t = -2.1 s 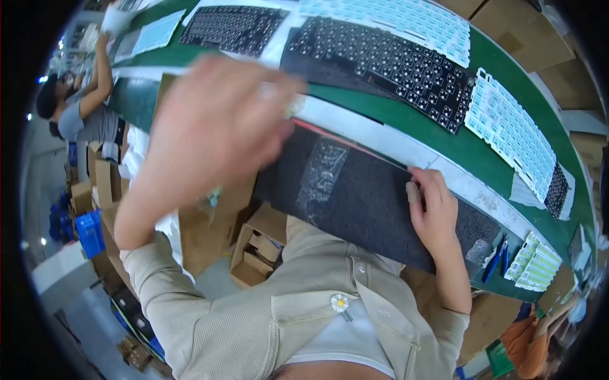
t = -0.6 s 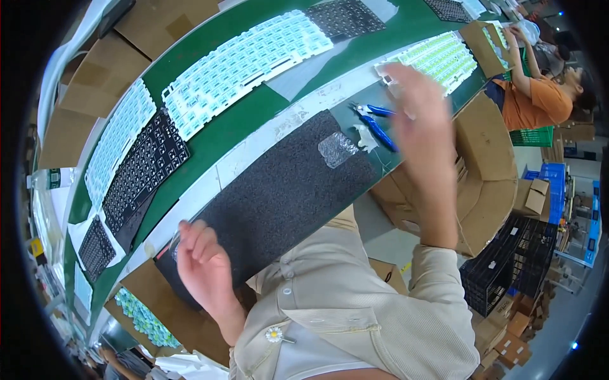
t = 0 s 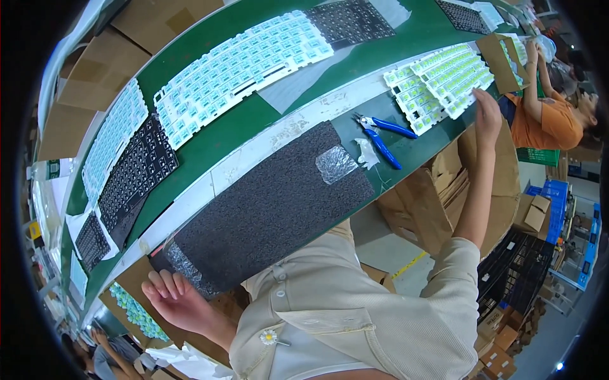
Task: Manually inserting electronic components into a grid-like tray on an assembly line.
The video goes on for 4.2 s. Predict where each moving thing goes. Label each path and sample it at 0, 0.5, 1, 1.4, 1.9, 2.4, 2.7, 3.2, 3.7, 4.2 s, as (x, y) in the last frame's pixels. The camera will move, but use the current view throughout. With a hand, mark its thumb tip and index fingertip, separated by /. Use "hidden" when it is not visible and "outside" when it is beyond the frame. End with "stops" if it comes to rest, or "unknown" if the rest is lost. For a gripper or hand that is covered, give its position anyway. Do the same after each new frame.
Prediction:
white keyboard plate with green switches: (454, 78) outside (204, 191) (269, 217) (263, 220) (275, 219) stops
handful of blue-green key switches: hidden hidden hidden hidden (135, 345) (242, 234) (265, 213) stops
blue-green key switch: hidden hidden hidden hidden hidden (250, 226) (288, 205) (338, 157) (323, 156) (327, 154)
left hand: (147, 288)/(157, 294) (141, 346)/(131, 338) (165, 311)/(140, 293) (147, 303)/(139, 295) (111, 340)/(116, 341) (209, 201)/(231, 209) (244, 181)/(261, 192) (243, 188)/(254, 198) (247, 184)/(259, 200) (248, 185)/(260, 200)
right hand: (479, 100)/(475, 91) outside (249, 219)/(225, 221) (299, 268)/(275, 269) (294, 245)/(282, 246) (269, 233)/(263, 214) (300, 209)/(299, 188) (350, 163)/(341, 147) (342, 151)/(329, 143) (346, 157)/(328, 145)

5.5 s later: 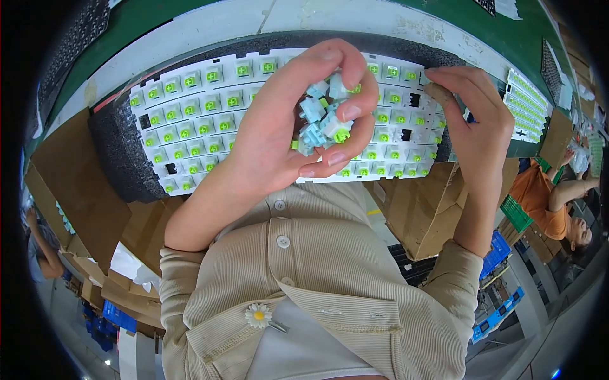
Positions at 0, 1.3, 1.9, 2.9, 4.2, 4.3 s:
handful of blue-green key switches: (325, 114) (320, 121) (346, 134) (310, 139) hidden hidden
blue-green key switch: hidden hidden hidden (425, 121) (421, 103) (420, 103)
left hand: (332, 45)/(339, 83) (334, 52)/(346, 92) (357, 70)/(375, 95) (310, 78)/(338, 93) unknown
right hand: (448, 96)/(440, 74) (433, 95)/(438, 77) (401, 165)/(402, 138) (420, 137)/(419, 105) (430, 115)/(431, 100) (432, 113)/(432, 98)

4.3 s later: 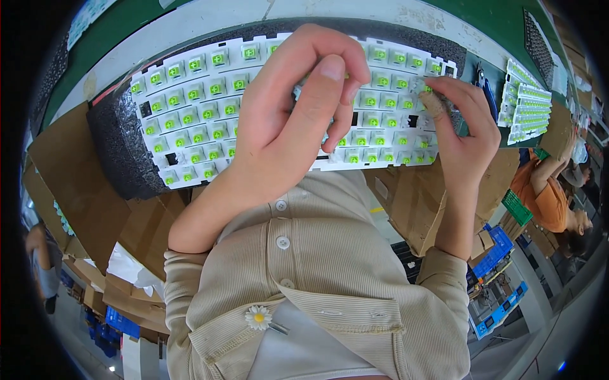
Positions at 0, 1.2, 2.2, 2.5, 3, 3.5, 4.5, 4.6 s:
handful of blue-green key switches: hidden (306, 100) hidden hidden (337, 129) (332, 132) (337, 128) (338, 128)
blue-green key switch: hidden hidden hidden hidden (409, 111) (437, 101) (421, 121) (422, 122)
right hand: (436, 98)/(436, 83) (439, 103)/(435, 83) (441, 85)/(453, 69) (377, 109)/(393, 71) (403, 126)/(424, 80) (434, 117)/(435, 82) (433, 138)/(431, 123) (434, 136)/(432, 120)

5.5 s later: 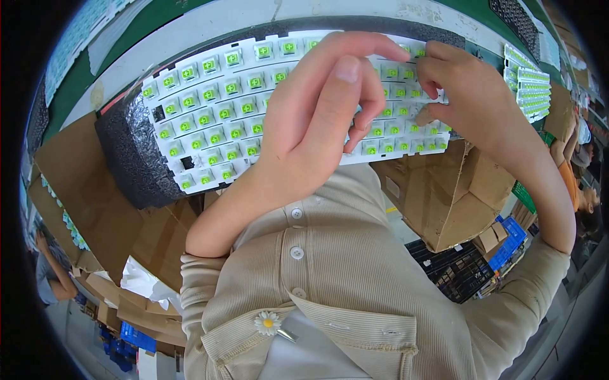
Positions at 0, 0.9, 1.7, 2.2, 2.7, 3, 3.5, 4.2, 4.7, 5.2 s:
handful of blue-green key switches: hidden (295, 102) (248, 102) (251, 105) (254, 108) (245, 120) (182, 124) (114, 137) (133, 122) (121, 142)
blue-green key switch: hidden (361, 120) (400, 113) (368, 113) (373, 113) (350, 116) (336, 116) (317, 116) (317, 116) hidden
blue-green key switch: hidden hidden hidden hidden hidden hidden hidden (336, 132) (323, 153) (310, 155)
left hand: (355, 52)/(395, 56) (255, 23)/(315, 35) (212, 47)/(255, 49) (216, 48)/(258, 51) (218, 32)/(270, 55) (221, 57)/(263, 64) (213, 62)/(274, 57) (79, 127)/(96, 116) (95, 109)/(104, 112) (81, 134)/(99, 147)
right hand: (436, 109)/(444, 88) (354, 150)/(337, 84) (401, 131)/(399, 101) (390, 127)/(378, 113) (384, 102)/(396, 72) (366, 122)/(375, 90) (319, 131)/(288, 96) (334, 152)/(321, 121) (337, 164)/(321, 154) (327, 144)/(312, 134)

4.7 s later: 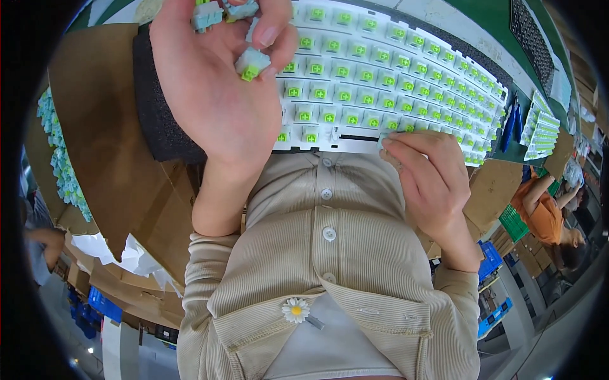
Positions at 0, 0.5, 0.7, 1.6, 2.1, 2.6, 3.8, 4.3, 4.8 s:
handful of blue-green key switches: (236, 28) (221, 39) (220, 57) hidden hidden hidden (131, 97) (174, 48) (165, 55)
blue-green key switch: hidden hidden hidden (71, 160) (187, 85) (217, 115) (181, 142) (201, 129) (214, 125)
left hand: outside (144, 13)/(182, 30) (148, 14)/(244, 21) (315, 242)/outside (56, 133)/(110, 23) (72, 47)/outside unknown
right hand: (401, 156)/(397, 142) (404, 134)/(407, 121) (404, 135)/(409, 127) (314, 77)/(262, 19) (321, 88)/(306, 57) (318, 124)/(285, 110) (298, 85)/(281, 53) (310, 119)/(288, 97) (313, 117)/(298, 101)

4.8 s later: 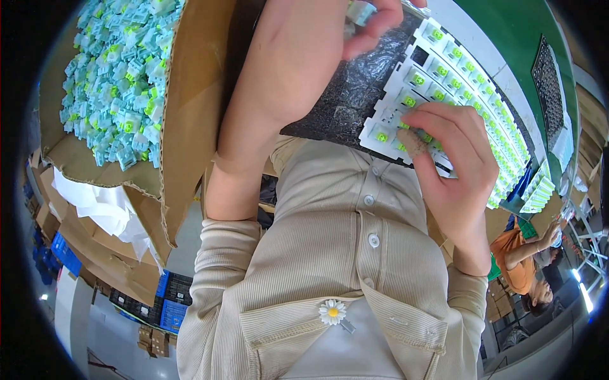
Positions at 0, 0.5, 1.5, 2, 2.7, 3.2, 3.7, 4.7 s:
handful of blue-green key switches: (360, 14) (356, 17) (331, 11) (328, 0) (338, 9) (338, 7) (338, 5) (308, 4)
blue-green key switch: (403, 123) (398, 123) (382, 115) (388, 110) (364, 109) (374, 109) (369, 106) (365, 91)
right hand: (415, 140)/(419, 124) (418, 135)/(420, 122) (465, 83)/(451, 41) (405, 134)/(404, 112) (416, 119)/(402, 95) (404, 123)/(401, 101) (407, 125)/(395, 94) (367, 15)/outside

